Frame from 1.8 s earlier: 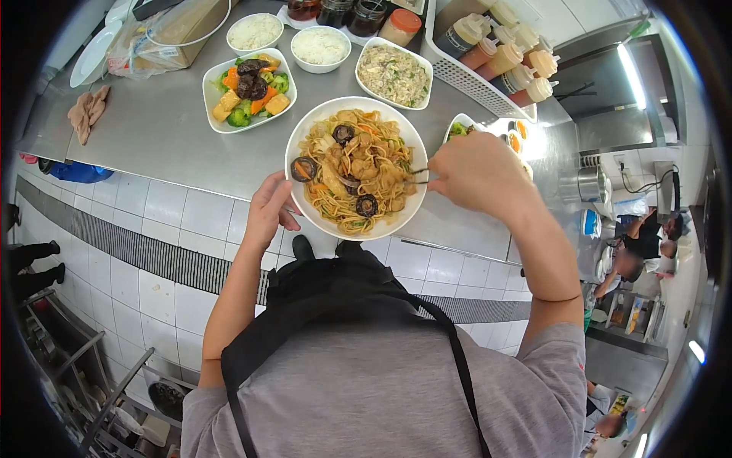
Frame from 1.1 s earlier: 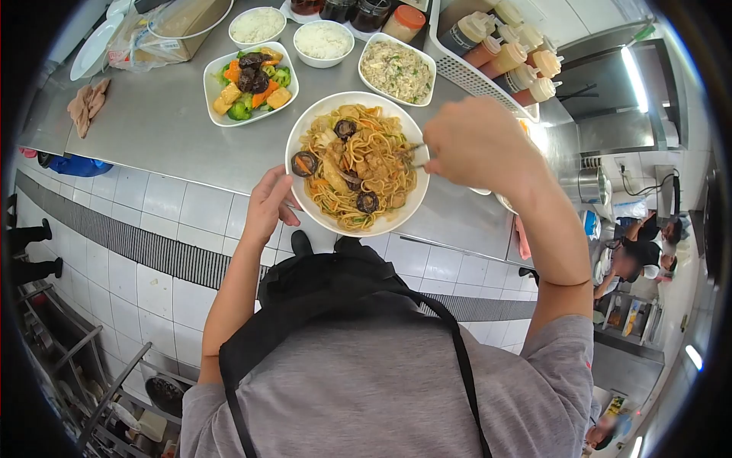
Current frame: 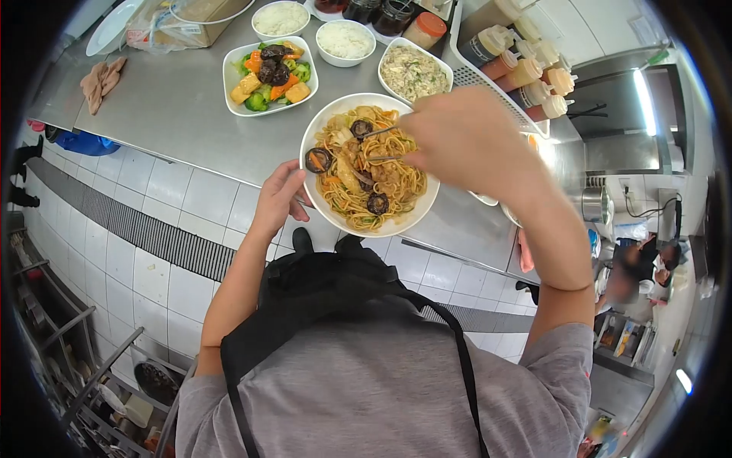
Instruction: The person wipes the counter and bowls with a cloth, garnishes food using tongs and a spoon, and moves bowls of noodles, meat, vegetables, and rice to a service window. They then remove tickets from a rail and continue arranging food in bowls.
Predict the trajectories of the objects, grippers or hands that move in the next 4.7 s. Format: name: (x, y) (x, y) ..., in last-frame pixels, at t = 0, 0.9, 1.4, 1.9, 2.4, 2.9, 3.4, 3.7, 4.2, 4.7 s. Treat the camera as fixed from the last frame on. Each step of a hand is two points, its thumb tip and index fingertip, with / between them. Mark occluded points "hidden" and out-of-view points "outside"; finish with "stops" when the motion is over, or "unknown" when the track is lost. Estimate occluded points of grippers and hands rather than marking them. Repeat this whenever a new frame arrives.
metal tongs: (389, 143) (430, 175) (429, 167) (389, 221) (410, 195) (379, 207) (427, 154) (431, 143) (427, 166) (415, 205)
dark shiitake mushroom: (318, 160) (400, 160) (402, 164) (408, 163) stops
right hand: (418, 154)/(428, 139) (444, 179)/(442, 192) (444, 180)/(453, 173) (399, 233)/(410, 229) (415, 207)/(425, 193) (401, 220)/(399, 211) (443, 165)/(448, 153) (446, 157)/(454, 147) (439, 183)/(450, 173) (436, 221)/(451, 208)

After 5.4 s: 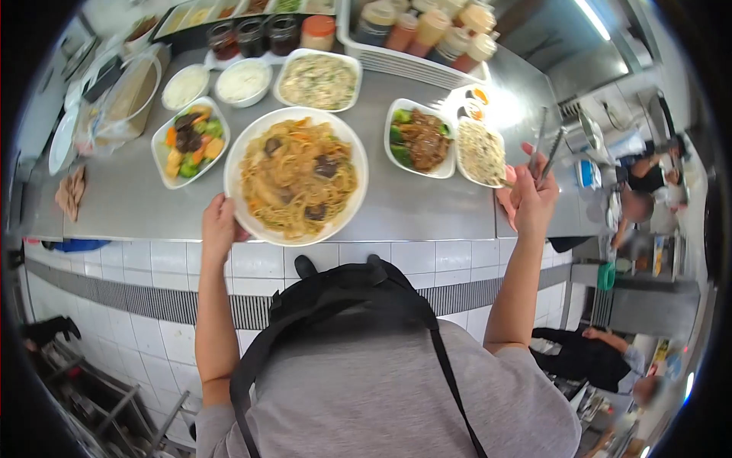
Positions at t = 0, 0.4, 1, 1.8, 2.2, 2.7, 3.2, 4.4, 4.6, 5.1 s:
metal tongs: (544, 155) (542, 191) (557, 203) (322, 329) (347, 327) (330, 308) (352, 1) hidden hidden hidden
pink cloth: (506, 197) (506, 197) (518, 221) (365, 382) (337, 346) (337, 342) (305, 369) (275, 380) (322, 380) (320, 367)
left hand: (231, 199)/(236, 196) (337, 227)/(333, 209) (543, 253)/(544, 230) (378, 377)/(386, 372) (340, 335)/(334, 342) (358, 322)/(348, 327) (308, 346)/(298, 353) (308, 409)/(273, 393) (340, 421)/(326, 420) (311, 393)/(306, 374)
right hand: (520, 165)/(523, 152) (535, 199)/(538, 201) (553, 232)/(564, 224) (373, 363)/(348, 348) (384, 352)/(359, 331) (364, 336)/(363, 308) (370, 26)/(365, 8) (295, 395)/(282, 393) (298, 418)/(296, 414) (368, 373)/(359, 373)

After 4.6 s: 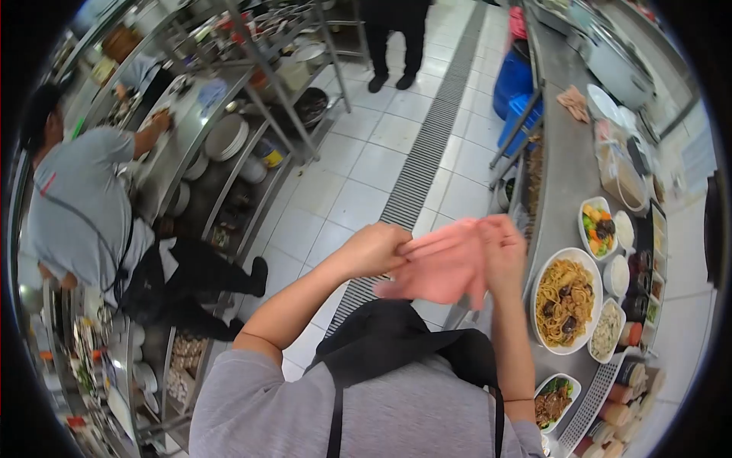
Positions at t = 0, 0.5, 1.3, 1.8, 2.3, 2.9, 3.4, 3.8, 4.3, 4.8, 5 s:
large white bowl of noodles: (566, 301) (566, 301) (553, 309) (559, 310) (556, 306) (550, 319) (557, 313) (554, 317) (561, 309) (569, 299) (573, 298)
pink cloth: (444, 262) (428, 264) (519, 267) (498, 308) (524, 257) (512, 274) (520, 271) (529, 269) (543, 250) stops
left hand: (407, 255)/(411, 242) (431, 244)/(444, 251) (547, 267)/(537, 263) (533, 295)/(516, 293) (557, 259)/(544, 254) (548, 273)/(533, 269) (554, 270)/(544, 265) (563, 271)/(556, 263) (579, 267)/(569, 260) (575, 249)/(574, 249) (572, 246)/(580, 246)
right hand: (478, 228)/(475, 228) (436, 307)/(436, 299) (544, 351)/(545, 352) (538, 350)/(536, 347) (549, 353)/(552, 350) (538, 364)/(544, 360) (542, 362)/(545, 360) (542, 367)/(551, 361) (556, 359)/(558, 361) (591, 344)/(586, 348) (656, 326)/(652, 330)

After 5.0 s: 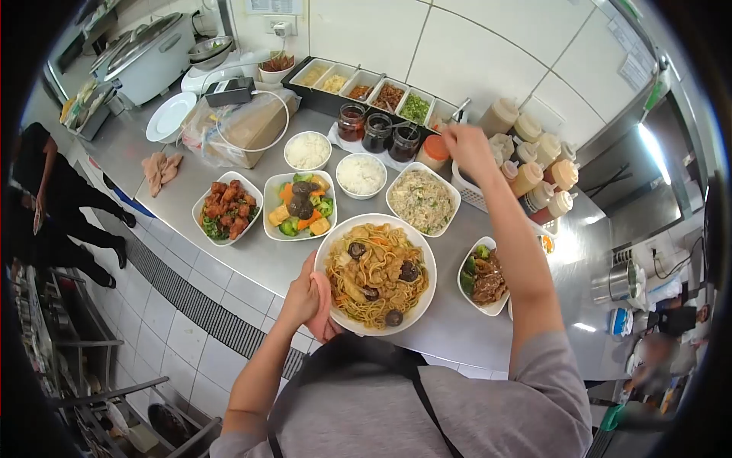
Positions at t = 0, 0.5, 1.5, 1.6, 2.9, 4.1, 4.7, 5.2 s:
metal tongs: (461, 110) (461, 110) (462, 105) (463, 104) (421, 227) (460, 110) stops
pink cloth: (320, 307) (253, 326) (267, 274) (281, 268) stops
metal spoon: hidden hidden hidden hidden hidden hidden (402, 97) (408, 155)
left hand: (314, 277)/(315, 256) (268, 310)/(259, 291) (300, 257)/(298, 252) (293, 265)/(294, 263) (318, 303)/(323, 296) (314, 299)/(319, 293) stops
right hand: (445, 137)/(447, 141) (420, 122)/(426, 121) (440, 111)/(440, 113) (442, 112)/(441, 114) (453, 225)/(438, 215) (400, 96)/(403, 96) (416, 91)/(410, 90) (440, 166)/(427, 159)

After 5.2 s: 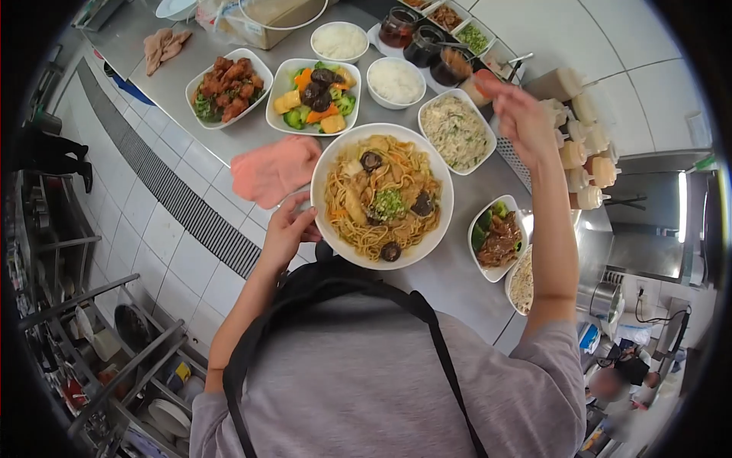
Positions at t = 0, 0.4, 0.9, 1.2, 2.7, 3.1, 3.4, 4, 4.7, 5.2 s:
metal tongs: (518, 62) (518, 62) hidden hidden outside (218, 98) (224, 112) (214, 66) (239, 36) (259, 47)
metal spoon: (467, 74) (455, 156) (506, 39) hidden hidden hidden hidden hidden hidden hidden
green leafy vegetable stalk: (206, 106) (206, 106) (206, 106) (206, 106) (206, 106) (206, 106) (206, 106) (198, 99) (203, 92) (219, 87)
left hand: (314, 209)/(314, 196) (315, 209)/(314, 196) (313, 209)/(314, 196) (242, 177)/(249, 169) (197, 126)/(202, 116) stops
right hand: (500, 100)/(487, 87) (492, 214)/(478, 187) (520, 55)/(516, 50) (484, 26)/(485, 27) outside (209, 116)/(215, 97) (214, 113)/(221, 98) (199, 71)/(201, 63) (227, 33)/(232, 26) (252, 52)/(256, 38)

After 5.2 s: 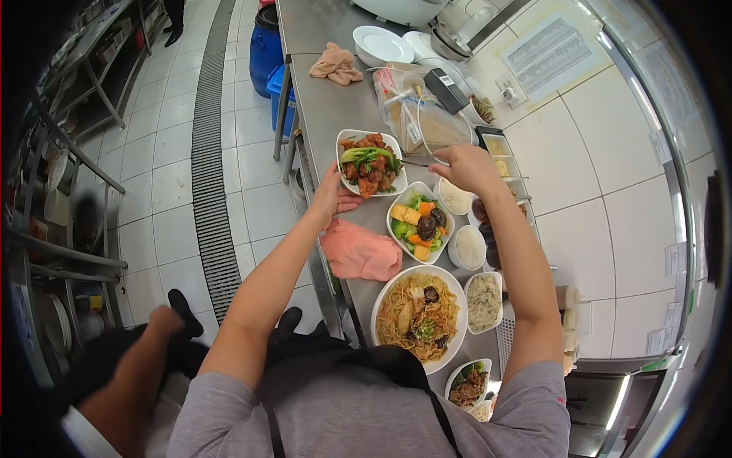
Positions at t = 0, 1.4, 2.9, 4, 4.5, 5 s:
metal tongs: (421, 160) (390, 127) hidden hidden hidden hidden
white bowl of fried meat with greens: (371, 164) (371, 162) (380, 161) (366, 187) (430, 359) (461, 435)
left hand: (339, 172)/(340, 162) (340, 172)/(339, 163) (340, 171)/(340, 164) (321, 189)/(328, 188) (372, 354)/(382, 333) (422, 435)/(425, 420)
right hand: (432, 173)/(436, 162) (399, 131)/(405, 125) (499, 153)/(509, 154) (406, 335)/(404, 329) (448, 431)/(445, 425) (459, 446)/(458, 438)

